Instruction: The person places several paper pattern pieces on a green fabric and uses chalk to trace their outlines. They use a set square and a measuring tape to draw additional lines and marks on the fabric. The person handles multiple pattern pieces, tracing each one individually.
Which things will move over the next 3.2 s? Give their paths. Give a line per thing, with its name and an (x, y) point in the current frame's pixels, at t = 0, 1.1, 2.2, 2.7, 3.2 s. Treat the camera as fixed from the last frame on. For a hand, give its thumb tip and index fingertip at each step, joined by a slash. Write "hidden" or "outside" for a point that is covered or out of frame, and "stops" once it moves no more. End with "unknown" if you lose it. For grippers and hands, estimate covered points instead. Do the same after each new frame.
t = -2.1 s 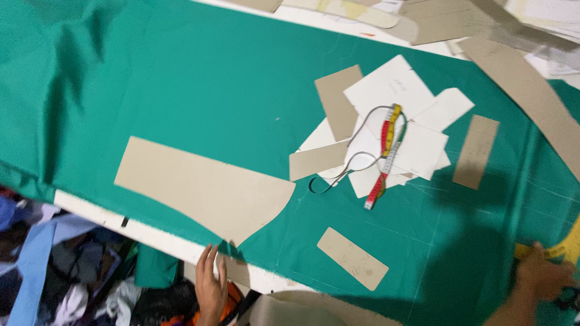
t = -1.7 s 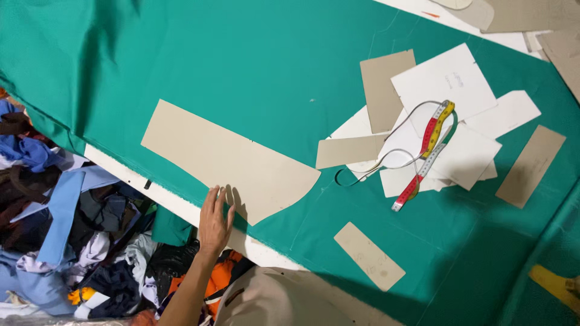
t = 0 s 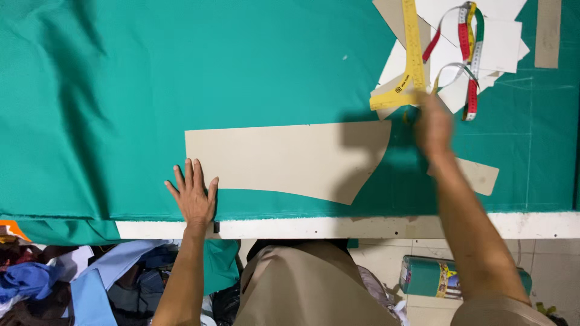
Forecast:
large beige sleeve pattern piece: (292, 161) (288, 150) (288, 151) (287, 150) (288, 159)
yellow L-shaped set square: (412, 50) (461, 39) stops
pile of white and tan pattern pieces: (449, 45) (440, 46) (422, 66) stops
left hand: (217, 179)/(196, 161) (212, 170)/(193, 150) (211, 168)/(197, 146) (211, 168)/(196, 145) (183, 174)/(163, 156)
right hand: (428, 106)/(422, 98) (402, 113)/(399, 99) (361, 160)/(379, 143) (358, 162)/(379, 143) (361, 166)/(381, 145)

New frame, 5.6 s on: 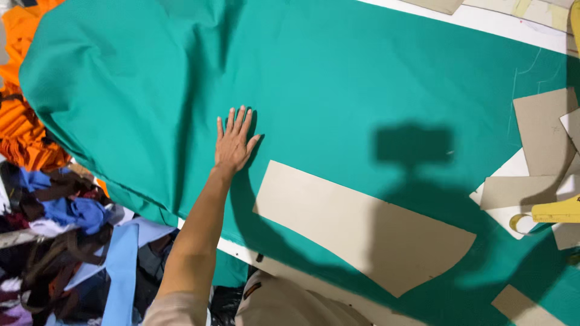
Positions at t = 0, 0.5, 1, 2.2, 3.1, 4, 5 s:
large beige sleeve pattern piece: (362, 225) (362, 225) (362, 225) (343, 195) (354, 204) (375, 236) (389, 229)
yellow L-shaped set square: hidden (355, 152) (283, 128) (277, 141) (278, 140) (275, 146) (275, 146)
left hand: (257, 138)/(247, 113) (239, 169)/(228, 142) (274, 180)/(281, 151) (270, 188)/(276, 156) (272, 183)/(273, 152) (319, 233)/(313, 206) (319, 226)/(314, 199)

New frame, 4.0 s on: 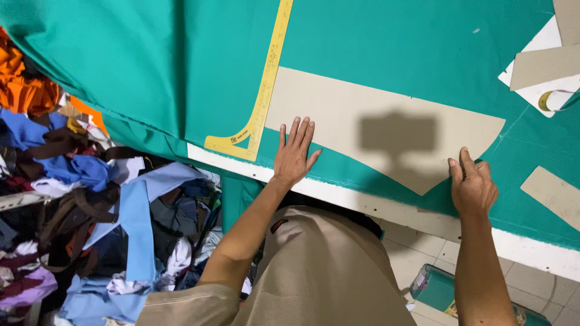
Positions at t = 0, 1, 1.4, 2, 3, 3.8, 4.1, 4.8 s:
large beige sleeve pattern piece: (381, 127) (402, 123) (401, 123) (380, 121) (357, 115) (376, 117) (383, 117) (386, 124)
left hand: (319, 150)/(311, 122) (319, 143)/(312, 115) (319, 141)/(312, 113) (297, 136)/(284, 111) (305, 124)/(289, 100) (318, 126)/(302, 100) (404, 143)/(418, 121) (438, 150)/(463, 126)
right hand: (451, 163)/(463, 154) (456, 159)/(476, 142) (453, 158)/(477, 141) (448, 156)/(469, 142) (447, 163)/(471, 147) (446, 153)/(470, 135) (450, 157)/(474, 139) (530, 102)/(546, 86)

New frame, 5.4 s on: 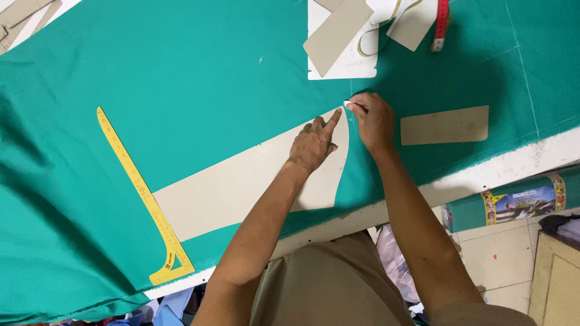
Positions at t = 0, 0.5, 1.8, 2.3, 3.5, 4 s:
white tailor's chalk: (348, 103) (348, 105) (360, 156) (350, 196) (334, 97) (267, 129)
left hand: (334, 150)/(337, 109) (338, 153)/(339, 108) (345, 155)/(342, 107) (346, 151)/(342, 103) (334, 149)/(333, 100) (276, 172)/(262, 154)
right hand: (348, 103)/(353, 102) (348, 106)/(354, 109) (361, 156)/(364, 154) (351, 200)/(353, 197) (341, 93)/(339, 91) (273, 130)/(270, 125)

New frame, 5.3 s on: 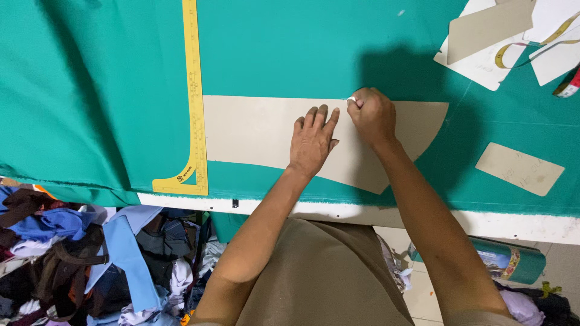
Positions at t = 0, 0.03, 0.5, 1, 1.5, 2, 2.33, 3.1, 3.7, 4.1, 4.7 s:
yellow L-shaped set square: (195, 95) (195, 95) (195, 95) (202, 111) (206, 108) stops
white tailor's chalk: (351, 99) (351, 98) (353, 67) (183, 113) (200, 98) (208, 107) (231, 141) (219, 163) (339, 181) (323, 173) (380, 187)
left hand: (336, 143)/(336, 110) (336, 142)/(336, 110) (321, 142)/(318, 111) (250, 152)/(236, 136) (252, 155)/(231, 134) (250, 156)/(232, 136) (226, 146)/(235, 130) (235, 135)/(252, 116) (242, 146)/(258, 120) (328, 154)/(349, 143) (323, 152)/(352, 147)
right hand: (351, 101)/(357, 103) (351, 101)/(357, 103) (348, 74)/(352, 70) (192, 127)/(185, 122) (201, 98)/(202, 94) (212, 105)/(212, 106) (236, 143)/(231, 137) (221, 168)/(224, 170) (341, 184)/(343, 185) (328, 176)/(331, 177) (385, 194)/(385, 192)

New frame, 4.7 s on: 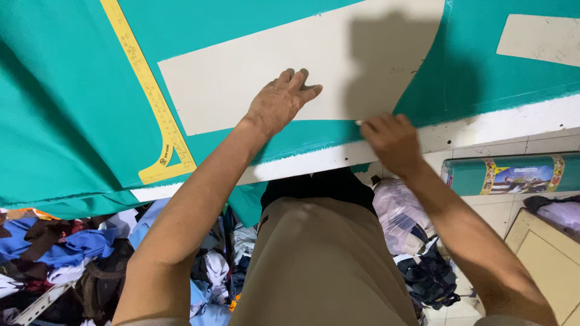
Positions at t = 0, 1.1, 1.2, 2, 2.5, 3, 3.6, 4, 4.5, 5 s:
large beige sleeve pattern piece: (304, 68) (304, 68) (304, 68) (304, 68) (304, 68) (304, 68) (304, 68) (304, 68) (311, 95) outside
white tailor's chalk: (360, 123) (204, 133) (204, 133) (222, 47) (166, 77) (166, 127) (147, 60) (132, 7) outside outside
left hand: (288, 101)/(318, 86) (190, 106)/(187, 77) (190, 106)/(187, 76) (258, 107)/(224, 88) (257, 104)/(223, 84) (255, 105)/(229, 89) (254, 105)/(223, 87) (257, 109)/(223, 89) (269, 100)/(253, 60) (165, 21)/(164, 3)
right hand: (366, 130)/(366, 127) (204, 136)/(208, 132) (204, 136)/(208, 132) (218, 48)/(228, 42) (170, 77)/(164, 71) (171, 123)/(165, 122) (176, 102)/(170, 102) outside outside outside

